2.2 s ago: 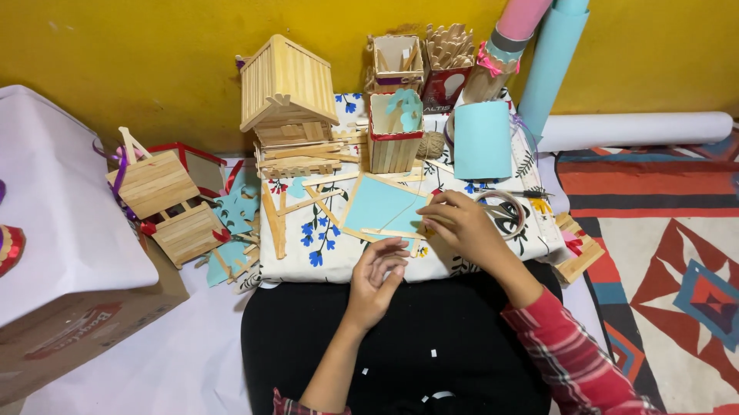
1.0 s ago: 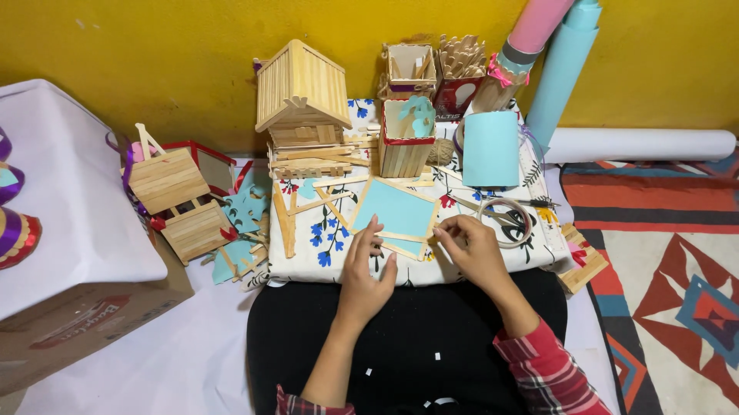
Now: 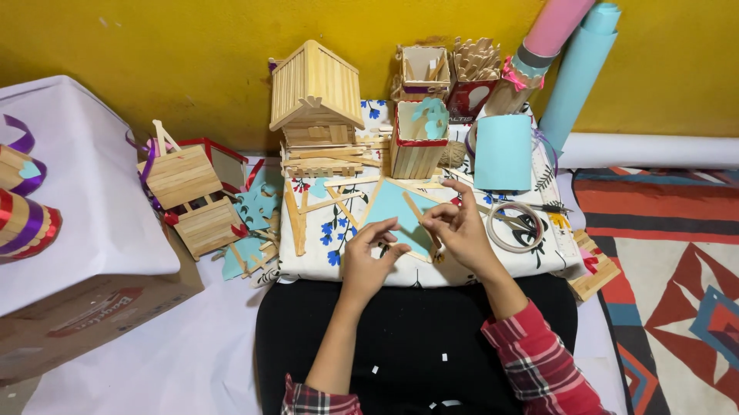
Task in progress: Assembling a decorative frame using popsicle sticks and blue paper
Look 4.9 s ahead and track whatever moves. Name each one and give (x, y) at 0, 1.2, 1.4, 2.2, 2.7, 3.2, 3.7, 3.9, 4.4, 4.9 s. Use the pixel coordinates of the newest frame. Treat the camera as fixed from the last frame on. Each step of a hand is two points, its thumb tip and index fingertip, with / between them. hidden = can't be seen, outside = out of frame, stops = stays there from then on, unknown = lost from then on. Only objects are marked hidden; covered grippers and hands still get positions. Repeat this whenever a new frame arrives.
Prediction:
pale popsicle stick: (421, 219) (411, 232) (411, 232) (412, 229) (404, 222) (410, 220) (404, 229) hidden hidden hidden
left hand: (413, 246)/(397, 221) (394, 235)/(399, 236) (394, 235)/(399, 237) (387, 237)/(393, 240) (375, 223)/(375, 233) (380, 224)/(382, 235) (387, 233)/(393, 235) (393, 238)/(395, 236) stops
right hand: (426, 222)/(446, 182) (402, 237)/(403, 236) (401, 236)/(402, 236) (402, 235)/(423, 240) (430, 223)/(431, 214) (442, 214)/(438, 207) (394, 231)/(394, 225) (398, 233)/(397, 228) stops

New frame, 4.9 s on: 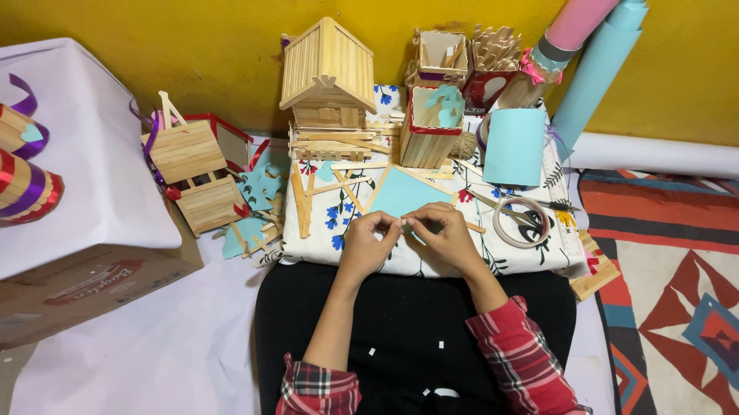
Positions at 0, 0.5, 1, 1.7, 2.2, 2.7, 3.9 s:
pale popsicle stick: hidden hidden hidden hidden (433, 221) (494, 228) (463, 241)
left hand: (400, 226)/(402, 229) (400, 228)/(402, 230) (400, 230)/(401, 230) (397, 227)/(400, 230) (396, 225)/(398, 228) (436, 260)/(432, 241) (440, 251)/(429, 242)
right hand: (408, 222)/(406, 219) (408, 227)/(407, 222) (407, 226)/(405, 221) (405, 222)/(410, 223) (462, 227)/(465, 198) (515, 247)/(514, 234) (467, 250)/(470, 234)

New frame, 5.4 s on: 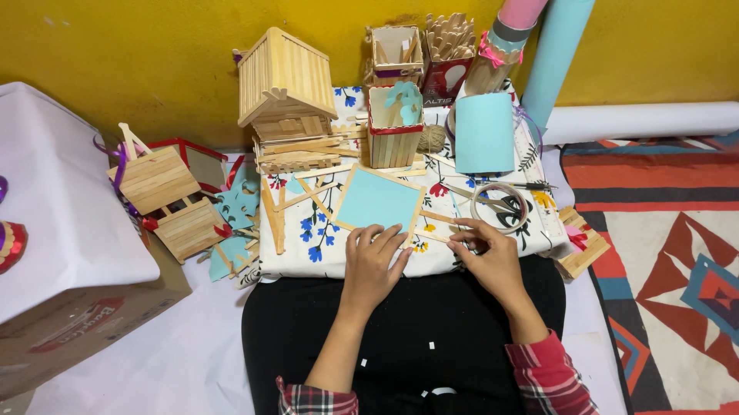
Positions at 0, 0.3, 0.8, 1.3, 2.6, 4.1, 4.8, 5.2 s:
popsicle stick frame with blue paper: (378, 204) (378, 204) (378, 204) (378, 204) (378, 204) (376, 220) (370, 208) (366, 209)
pale popsicle stick: (438, 237) (438, 238) (437, 239) (435, 216) (438, 272) (423, 239) (448, 201) (443, 208)
darker popsicle stick: (438, 217) (438, 217) (438, 217) (438, 217) (438, 217) hidden (400, 243) (395, 243)
left hand: (412, 249)/(406, 237) (411, 248)/(407, 236) (411, 246)/(405, 234) (404, 250)/(396, 233) (408, 260)/(411, 260) (408, 258)/(405, 255) (370, 226)/(361, 222) (379, 228)/(358, 217)
right hand: (451, 248)/(453, 225) (449, 247)/(451, 226) (450, 245)/(452, 231) (447, 220)/(446, 216) (475, 282)/(473, 285) (416, 247)/(428, 243) (409, 237)/(438, 222) (410, 252)/(437, 232)

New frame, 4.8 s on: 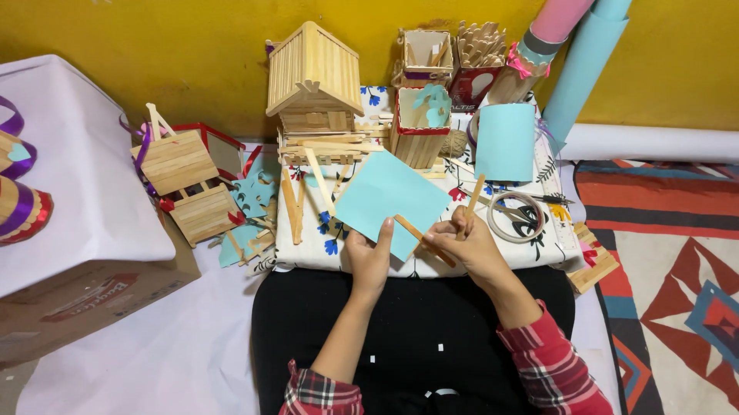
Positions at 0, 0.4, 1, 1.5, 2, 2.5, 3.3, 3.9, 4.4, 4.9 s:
pale popsicle stick: (472, 203) (466, 210) (473, 212) (436, 222) (422, 227) (423, 229) (434, 246) (434, 262) (427, 263) (423, 243)
darker popsicle stick: (424, 240) (418, 240) (419, 241) (422, 239) (416, 245) (418, 248) (419, 258) (419, 269) (410, 265) (409, 255)
left hand: (392, 222)/(381, 218) (401, 224)/(379, 212) (398, 218)/(372, 213) (395, 213)/(381, 210) (386, 213)/(373, 207) (382, 217)/(373, 208) (386, 222)/(379, 210) (410, 233)/(388, 215) (409, 234)/(393, 235) (401, 222)/(387, 222)
right hand: (430, 236)/(460, 223) (428, 251)/(457, 233) (445, 226)/(463, 233) (437, 225)/(433, 235) (426, 229)/(423, 240) (425, 232)/(424, 246) (438, 221)/(438, 224) (418, 228)/(432, 236) (416, 225)/(435, 239) (429, 255)/(430, 246)

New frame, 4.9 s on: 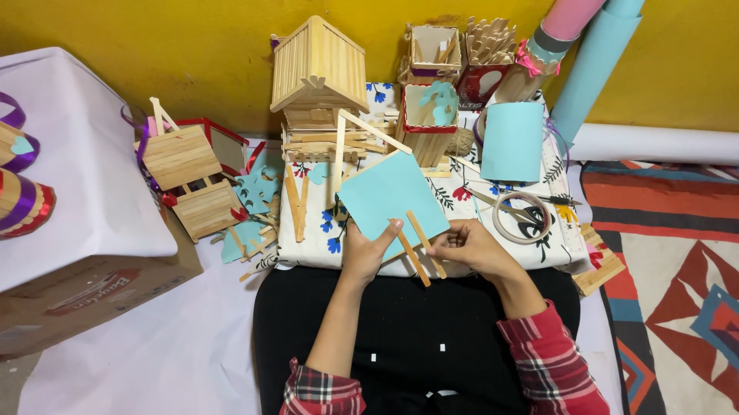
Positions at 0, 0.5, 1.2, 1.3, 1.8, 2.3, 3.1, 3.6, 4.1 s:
popsicle stick frame with blue paper: (393, 205) (401, 208) (397, 209) (393, 220) (398, 228) (390, 201) (375, 216) stops
pale popsicle stick: (426, 243) (431, 257) (431, 246) (442, 249) (437, 267) (433, 254) (426, 246) stops
darker popsicle stick: (412, 255) (415, 262) (416, 248) (433, 249) (429, 280) (418, 262) (431, 232) (429, 229) (428, 226)
left hand: (404, 221)/(389, 221) (415, 231)/(395, 237) (398, 226)/(395, 222) (400, 232)/(397, 226) (383, 232)/(384, 207) (378, 220)/(376, 217) (343, 228)/(334, 264) (429, 255)/(410, 221) (428, 265)/(411, 218)
right hand: (432, 255)/(432, 246) (418, 226)/(429, 232) (477, 194)/(431, 207) (478, 193)/(416, 211) (429, 241)/(423, 217) (427, 238)/(424, 218) (446, 233)/(447, 201) (443, 238)/(441, 231) (431, 247)/(432, 223)

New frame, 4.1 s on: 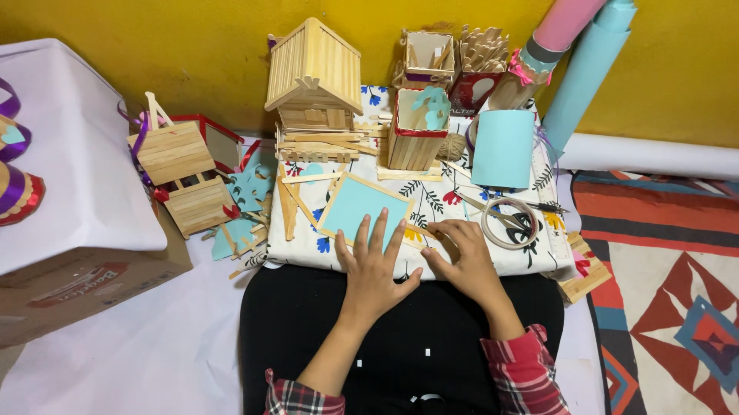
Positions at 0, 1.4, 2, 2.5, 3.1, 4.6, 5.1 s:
light blue paper sheet: (502, 149) (502, 149) (502, 149) (502, 149) (511, 148) (403, 227) (412, 226)
left hand: (421, 270)/(406, 222) (368, 230)/(327, 196) (369, 218)/(361, 200) (358, 214)/(359, 219) (365, 214)/(362, 218) (390, 231)/(370, 208) (388, 229)/(374, 215)
right hand: (424, 251)/(427, 228) (433, 251)/(432, 237) (435, 254)/(437, 228) (466, 236)/(465, 228) (522, 180)/(514, 158) (479, 236)/(488, 209) (463, 222)/(469, 209)

